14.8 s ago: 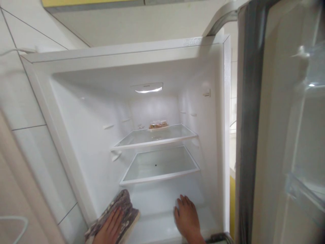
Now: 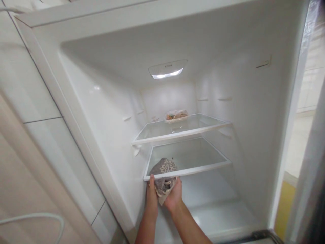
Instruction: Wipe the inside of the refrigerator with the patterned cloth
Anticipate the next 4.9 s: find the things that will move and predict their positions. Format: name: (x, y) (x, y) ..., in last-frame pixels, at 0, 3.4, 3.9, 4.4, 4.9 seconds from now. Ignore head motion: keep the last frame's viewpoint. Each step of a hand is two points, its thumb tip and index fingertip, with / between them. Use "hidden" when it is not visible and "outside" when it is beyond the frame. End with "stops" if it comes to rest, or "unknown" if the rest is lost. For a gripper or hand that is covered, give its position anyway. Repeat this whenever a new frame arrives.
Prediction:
brown and cream patterned cloth: (164, 178) (175, 180) (235, 193) (212, 161) (202, 147)
right hand: (171, 170)/(163, 168) (188, 171)/(174, 169) (238, 198)/(227, 182) (199, 172)/(199, 157) (188, 153)/(188, 146)

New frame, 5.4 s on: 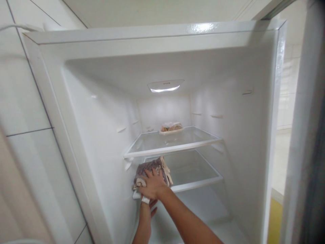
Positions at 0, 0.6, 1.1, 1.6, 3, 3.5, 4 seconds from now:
brown and cream patterned cloth: (152, 174) (197, 158) (154, 162) (155, 180) (153, 166) (135, 177) (131, 172)
left hand: (146, 194)/(150, 193) (143, 188)/(154, 192) (143, 190)/(157, 190) (143, 187)/(151, 190) (150, 195)/(156, 204) unknown
right hand: (136, 189)/(139, 176) (185, 159)/(187, 154) (143, 166)/(147, 160) (148, 195)/(145, 186) (149, 159)/(142, 162) (122, 174)/(127, 161) (175, 173)/(171, 168)

